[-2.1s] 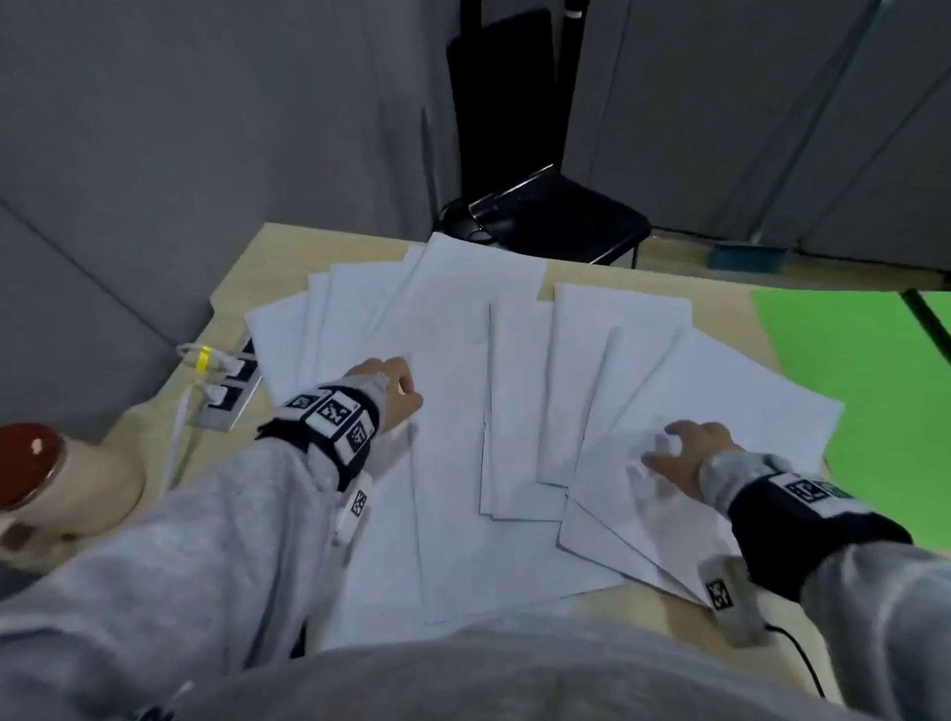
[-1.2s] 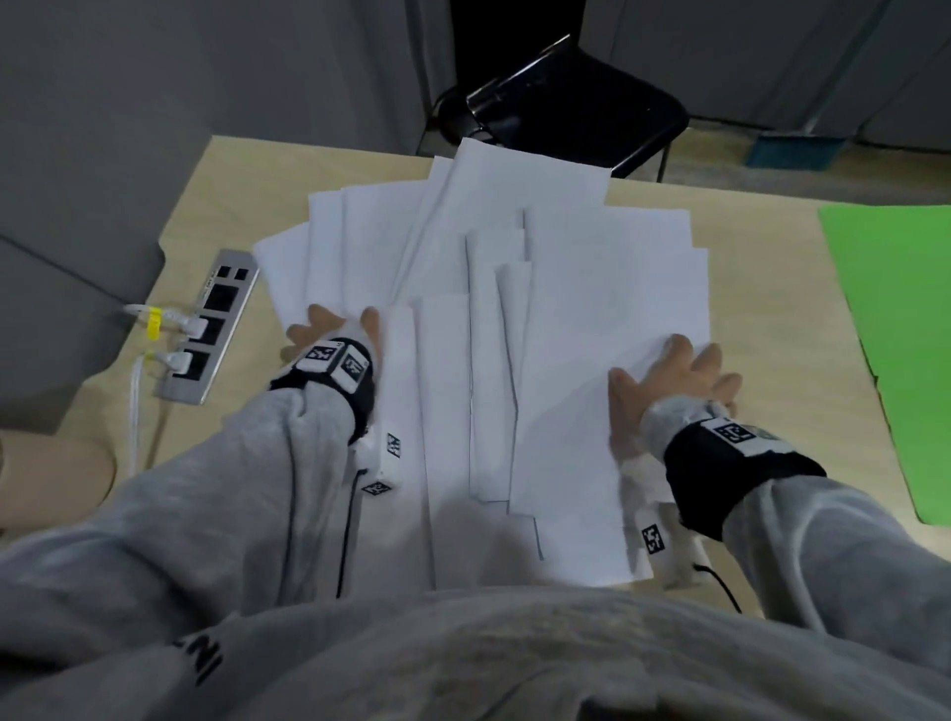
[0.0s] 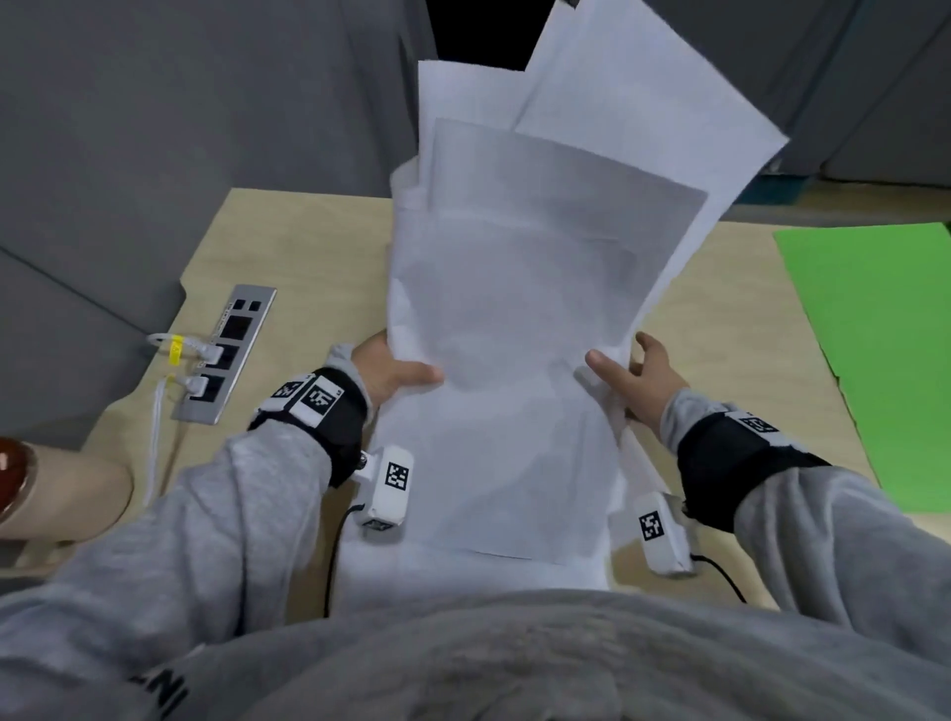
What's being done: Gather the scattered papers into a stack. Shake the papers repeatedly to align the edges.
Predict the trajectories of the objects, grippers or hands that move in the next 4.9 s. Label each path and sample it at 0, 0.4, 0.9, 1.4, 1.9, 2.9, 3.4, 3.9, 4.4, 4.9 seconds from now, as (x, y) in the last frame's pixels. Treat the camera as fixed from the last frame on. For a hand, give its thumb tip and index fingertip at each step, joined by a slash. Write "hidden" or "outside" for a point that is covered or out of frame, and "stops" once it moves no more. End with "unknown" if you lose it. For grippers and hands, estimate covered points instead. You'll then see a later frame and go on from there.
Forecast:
stack of white papers: (528, 305) (516, 303) (515, 163) (516, 177) (486, 290) (461, 332) (511, 430) (525, 430) (517, 427) (498, 216)
left hand: (451, 381)/(440, 347) (450, 354)/(420, 335) (397, 189)/(351, 155) (390, 239)/(355, 197) (382, 255)/(315, 181) (377, 336)/(350, 307) (474, 418)/(423, 412) (488, 423)/(444, 416) (478, 419)/(449, 398) (423, 299)/(388, 240)
right hand: (589, 354)/(642, 333) (583, 361)/(592, 329) (656, 186)/(703, 113) (648, 213)/(724, 138) (613, 230)/(704, 139) (566, 351)/(579, 343) (579, 424)/(613, 403) (580, 433)/(604, 417) (584, 426)/(604, 415) (612, 278)/(633, 247)

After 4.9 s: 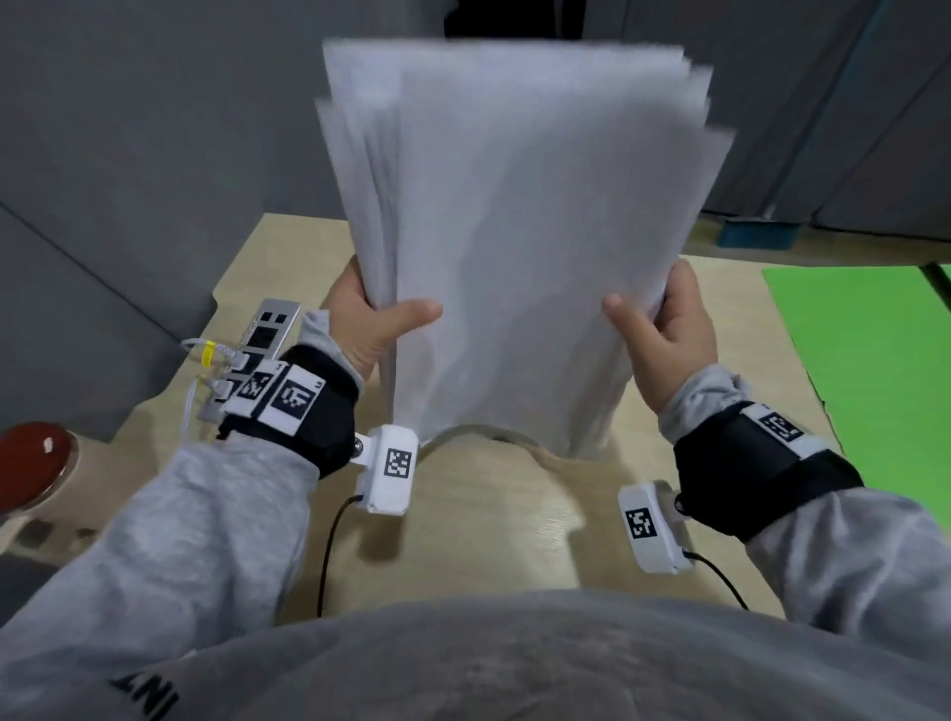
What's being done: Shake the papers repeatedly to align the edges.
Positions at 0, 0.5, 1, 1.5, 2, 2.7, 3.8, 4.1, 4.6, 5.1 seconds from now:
stack of white papers: (517, 238) (501, 310) (489, 310) (495, 288) (495, 298) (500, 305) (498, 348) (458, 311) (478, 290) (478, 333)
left hand: (450, 306)/(419, 256) (422, 338)/(398, 314) (432, 332)/(406, 308) (427, 315)/(398, 296) (427, 327)/(403, 298) (434, 342)/(408, 307) (385, 264)/(400, 250) (313, 239)/(333, 227) (324, 310)/(330, 289) (367, 347)/(350, 317)
right hand: (613, 294)/(632, 267) (629, 320)/(631, 316) (612, 278)/(601, 279) (623, 284)/(603, 227) (557, 301)/(596, 249) (564, 293)/(602, 242) (551, 296)/(531, 281) (549, 321)/(585, 270) (589, 313)/(605, 297) (602, 346)/(604, 337)

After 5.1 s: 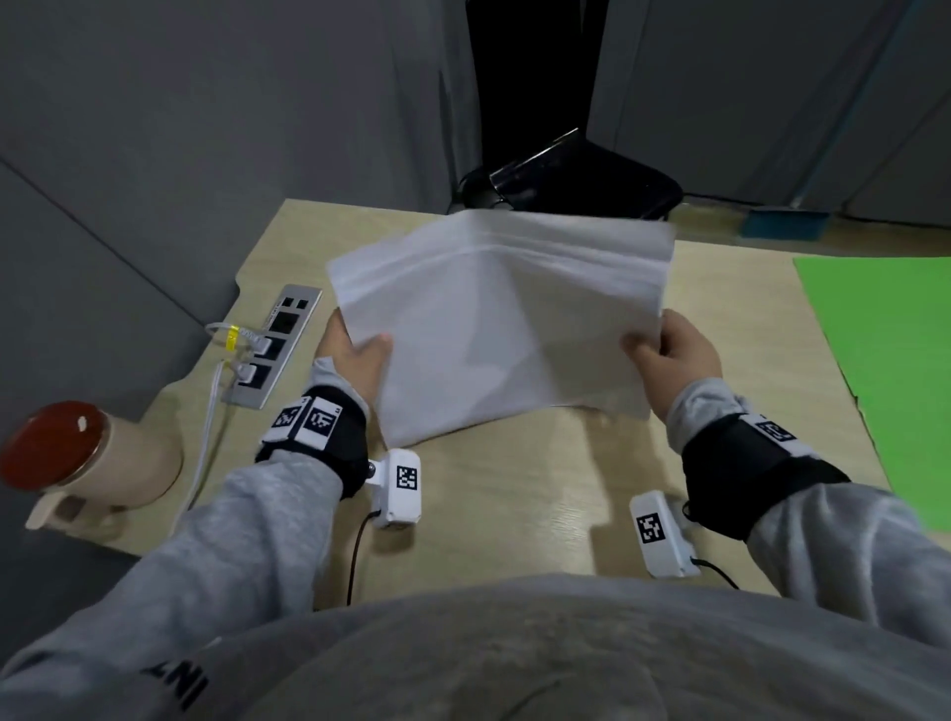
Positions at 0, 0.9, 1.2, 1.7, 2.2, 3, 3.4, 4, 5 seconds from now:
stack of white papers: (502, 320) (521, 330) (522, 309) (509, 334) (514, 330) (529, 254) (516, 237) (541, 291) (512, 284)
left hand: (391, 333)/(374, 302) (388, 322)/(370, 292) (380, 312)/(363, 286) (403, 345)/(384, 330) (459, 250)/(496, 230) (451, 244)/(429, 243) (445, 250)/(428, 248) (462, 313)/(449, 303) (372, 255)/(358, 237)
right hand: (629, 335)/(632, 326) (643, 318)/(683, 291) (651, 307)/(678, 289) (635, 322)/(656, 300) (552, 274)/(531, 212) (627, 233)/(632, 199) (628, 232)/(636, 204) (613, 242)/(653, 203) (618, 288)/(624, 278)

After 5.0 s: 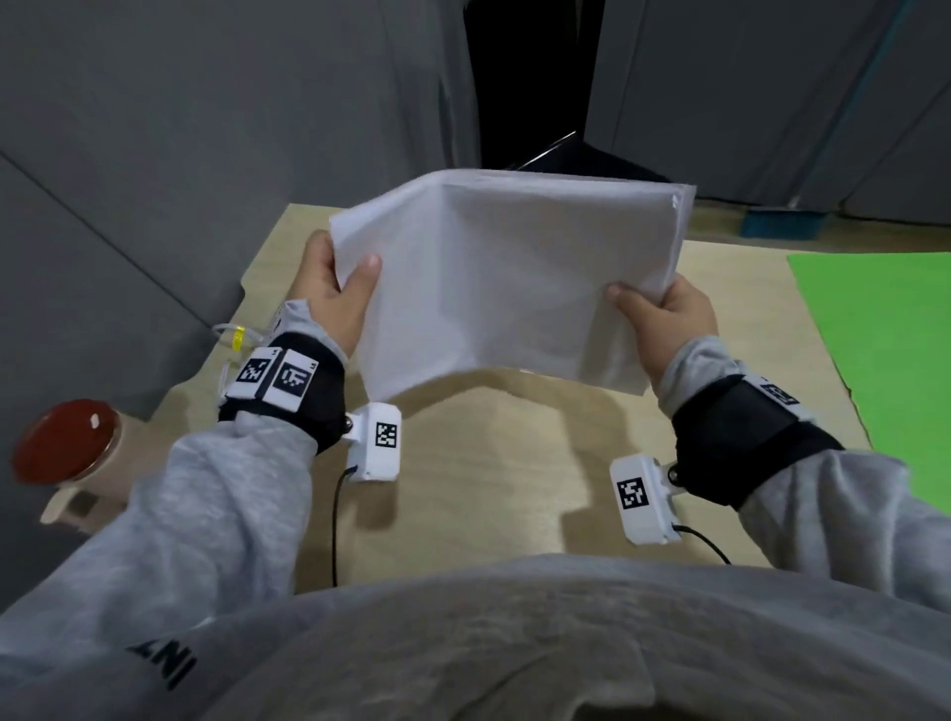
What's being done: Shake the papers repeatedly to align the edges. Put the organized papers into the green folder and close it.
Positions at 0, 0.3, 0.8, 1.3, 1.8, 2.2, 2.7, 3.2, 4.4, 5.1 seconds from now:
stack of white papers: (508, 279) (520, 328) (517, 322) (504, 322) (506, 269) (494, 265) (512, 275) (614, 329) (493, 352) (657, 348)
green folder: (887, 357) (887, 357) (887, 357) (887, 357) (887, 357) (887, 357) (887, 357) (887, 357) (726, 381) (639, 380)
left hand: (373, 253)/(360, 236) (410, 356)/(382, 335) (396, 336)/(374, 321) (432, 303)/(387, 190) (426, 247)/(440, 242) (428, 281)/(409, 269) (455, 339)/(430, 345) (563, 361)/(547, 376) (441, 380)/(431, 374) (469, 397)/(466, 378)
right hand: (612, 282)/(617, 273) (613, 349)/(625, 330) (631, 332)/(639, 324) (604, 287)/(605, 278) (598, 260)/(633, 225) (596, 236)/(609, 211) (598, 323)/(589, 306) (736, 379)/(772, 362) (606, 364)/(596, 376) (755, 390)/(743, 390)

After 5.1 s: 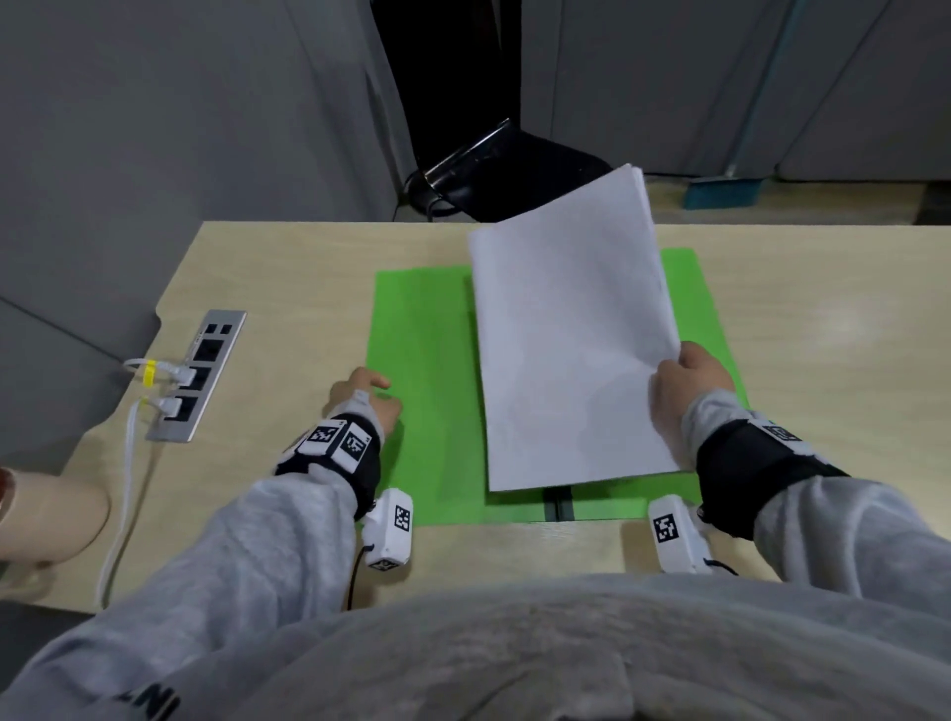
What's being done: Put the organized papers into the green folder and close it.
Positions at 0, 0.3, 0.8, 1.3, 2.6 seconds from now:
stack of white papers: (576, 339) (636, 373) (636, 379) (626, 371) hidden
green folder: (513, 389) (541, 390) (549, 391) (542, 375) (547, 359)
left hand: (394, 410)/(390, 390) (395, 430)/(371, 430) (397, 417)/(331, 425) (379, 368)/(354, 377) (495, 446)/(485, 417)
right hand: (671, 372)/(662, 372) (725, 388)/(718, 392) (727, 397)/(724, 397) (717, 391)/(716, 386) (622, 402)/(640, 369)

